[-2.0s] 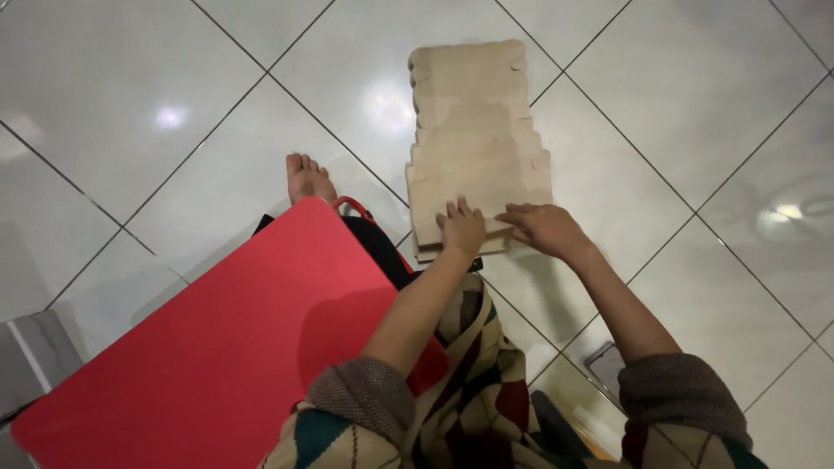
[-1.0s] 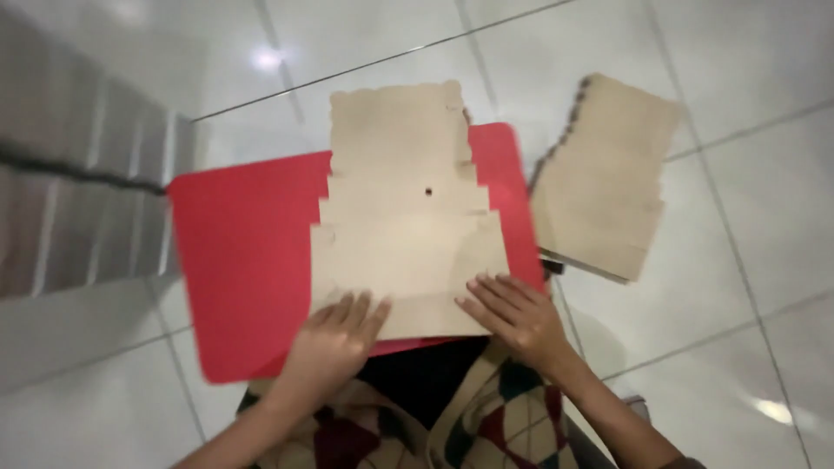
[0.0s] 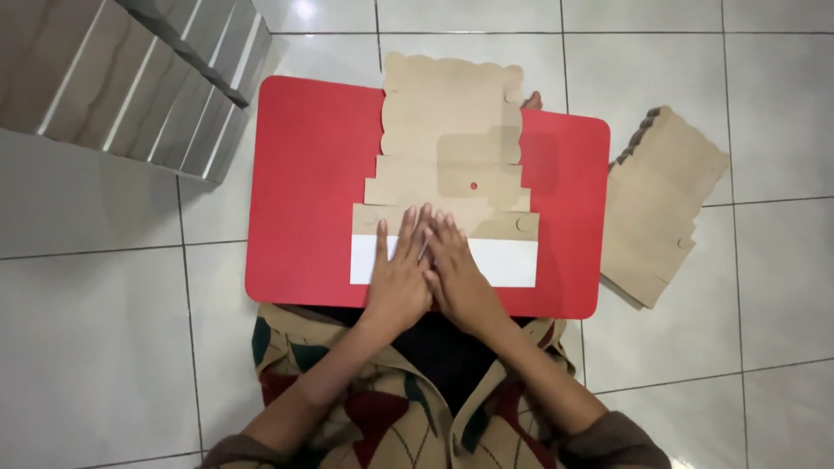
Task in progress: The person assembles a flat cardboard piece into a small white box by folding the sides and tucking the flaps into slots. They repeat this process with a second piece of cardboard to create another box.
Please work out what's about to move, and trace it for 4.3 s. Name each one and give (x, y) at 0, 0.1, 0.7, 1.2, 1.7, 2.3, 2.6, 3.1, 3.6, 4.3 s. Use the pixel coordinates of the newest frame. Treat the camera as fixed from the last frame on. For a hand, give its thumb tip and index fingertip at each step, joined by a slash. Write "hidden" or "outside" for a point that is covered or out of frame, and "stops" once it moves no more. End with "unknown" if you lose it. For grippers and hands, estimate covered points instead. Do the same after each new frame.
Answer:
white and brown cardboard box blank: (448, 176) (450, 176) (443, 185) (464, 243) (446, 233) (440, 229) (441, 230) (435, 247) (435, 248) (439, 182)
left hand: (435, 268)/(441, 225) (437, 264)/(440, 221) (408, 291)/(398, 258) (399, 252)/(403, 214) (463, 252)/(462, 208) (431, 219)/(432, 180) (420, 190)/(435, 140) (439, 230)/(436, 185) (416, 227)/(414, 185) (439, 207)/(410, 150)
right hand: (424, 269)/(423, 228) (433, 268)/(441, 225) (487, 313)/(514, 227) (527, 268)/(546, 281) (461, 242)/(464, 206) (467, 224)/(461, 188) (462, 212)/(482, 147) (443, 227)/(452, 187) (481, 223)/(483, 186) (505, 204)/(535, 175)

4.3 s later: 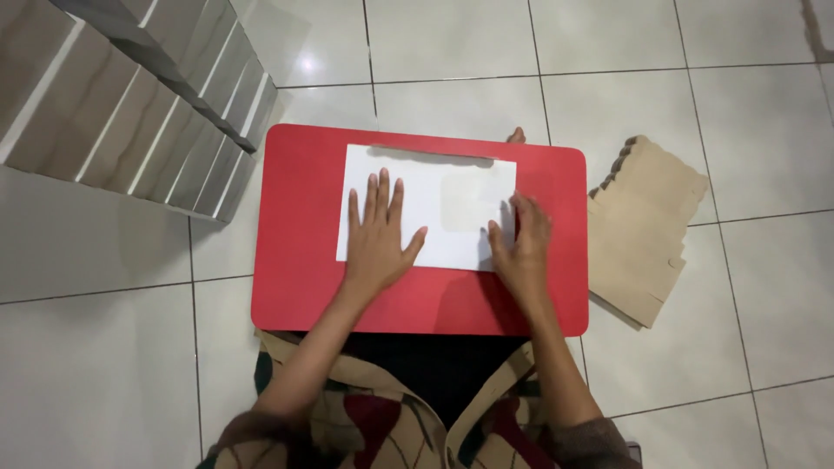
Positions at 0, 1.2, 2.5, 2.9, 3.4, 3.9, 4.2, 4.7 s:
white and brown cardboard box blank: (427, 208) (442, 189) (388, 222) (364, 207) (369, 207) (380, 198) (388, 194) (385, 169)
left hand: (428, 230)/(400, 181) (434, 239)/(383, 167) (408, 294)/(396, 290) (393, 314)/(392, 300) (390, 286)/(391, 273) (417, 271)/(418, 234) (411, 258)/(418, 236) (423, 224)/(417, 189)
right hand: (490, 225)/(515, 197) (538, 232)/(541, 224) (469, 267)/(466, 249) (468, 225)/(467, 213) (451, 216)/(454, 220) (434, 239)/(442, 251) (425, 248)/(430, 243) (458, 260)/(455, 254)

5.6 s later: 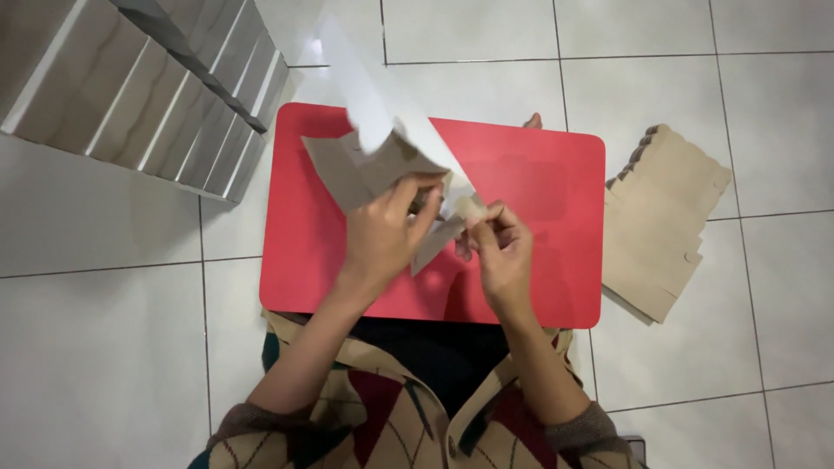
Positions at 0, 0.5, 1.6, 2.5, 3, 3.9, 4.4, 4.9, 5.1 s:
white and brown cardboard box blank: (388, 163) (385, 163) (425, 164) (375, 185) (375, 182) (377, 203) (481, 229) (445, 241) (460, 236)
left hand: (447, 193)/(433, 188) (445, 199)/(430, 201) (425, 235)/(423, 204) (454, 227)/(436, 196) (436, 226)/(437, 202) (437, 245)/(442, 239) (410, 277)/(440, 270) (464, 278)/(473, 247) (470, 257)/(475, 230)
right hand: (467, 217)/(470, 224) (464, 208)/(464, 214) (444, 218)/(522, 158) (444, 221)/(449, 216) (441, 214)/(443, 211) (524, 244)/(517, 163) (490, 315)/(465, 240) (459, 312)/(482, 196) (490, 256)/(500, 198)

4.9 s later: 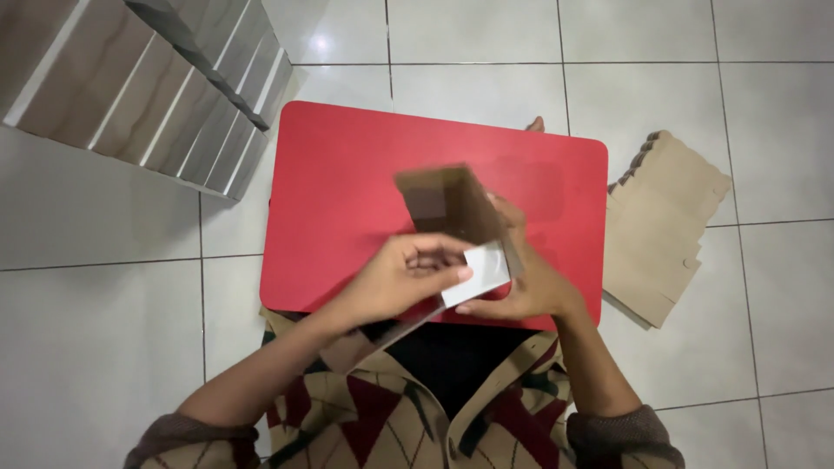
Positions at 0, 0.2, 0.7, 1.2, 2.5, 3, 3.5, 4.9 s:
white and brown cardboard box blank: (450, 241) (465, 236) (481, 239) (454, 238) (413, 189) (437, 189) (409, 219) (407, 207)
left hand: (469, 277)/(478, 248) (474, 257)/(479, 230) (421, 196)/(466, 208) (448, 208)/(437, 205) (465, 227)/(473, 205) (467, 234)/(448, 175) (465, 263)/(438, 201) (446, 237)/(443, 219)
right hand: (462, 312)/(487, 197) (494, 257)/(505, 199) (507, 253)/(515, 208) (517, 218)/(506, 192) (471, 220)/(471, 228) (448, 239)/(525, 188) (465, 231)/(507, 190) (455, 237)/(457, 227)

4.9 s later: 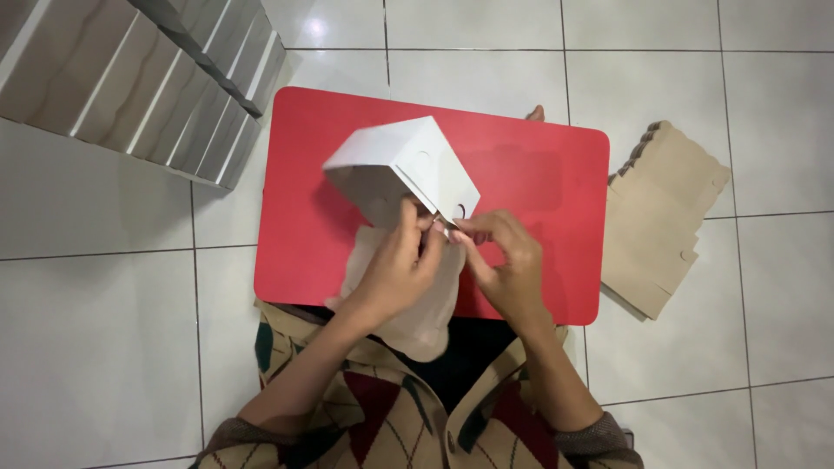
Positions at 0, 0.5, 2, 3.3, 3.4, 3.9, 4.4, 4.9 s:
white and brown cardboard box blank: (404, 202) (404, 195) (449, 196) (453, 187) (453, 187) (464, 188) (445, 194) (428, 210)
left hand: (444, 233)/(441, 214) (431, 224)/(400, 186) (443, 261)/(434, 229) (455, 266)/(478, 212) (455, 268)/(478, 212) (453, 267)/(479, 214) (467, 273)/(492, 202) (455, 286)/(483, 203)
right hand: (453, 233)/(456, 223) (447, 263)/(443, 230) (471, 268)/(461, 279) (488, 222)/(489, 223) (488, 221)/(489, 224) (478, 228)/(481, 225) (487, 230)/(494, 202) (481, 266)/(470, 267)

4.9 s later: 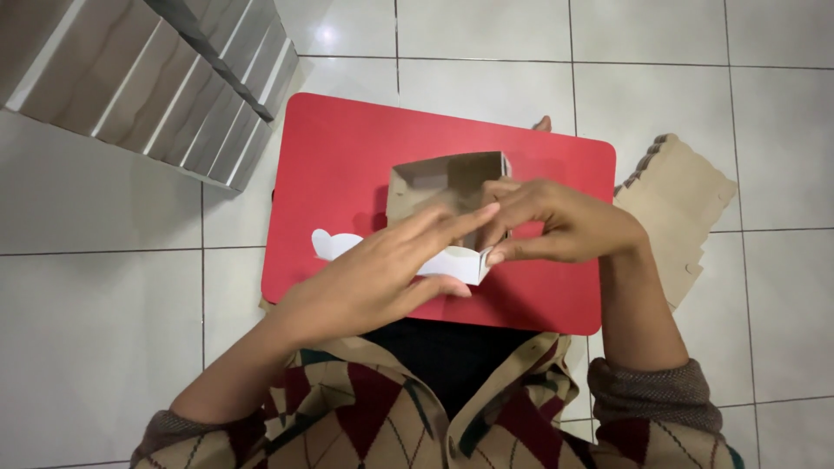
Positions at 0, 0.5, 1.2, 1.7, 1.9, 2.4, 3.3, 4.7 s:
white and brown cardboard box blank: (440, 211) (456, 205) (421, 169) (419, 175) (408, 166) (431, 160) (420, 189) (421, 188)
left hand: (465, 285)/(494, 206) (437, 270)/(438, 249) (456, 228)/(454, 218) (456, 228)/(460, 216) (446, 224)/(459, 209) (394, 176)/(402, 154) (352, 217)/(373, 185) (396, 201)/(374, 150)
right hand: (490, 267)/(479, 268) (545, 122)/(535, 90) (471, 243)/(483, 243) (462, 230)/(467, 235) (465, 224)/(473, 228) (490, 184)/(503, 184) (488, 207)/(476, 194) (480, 190)/(473, 162)

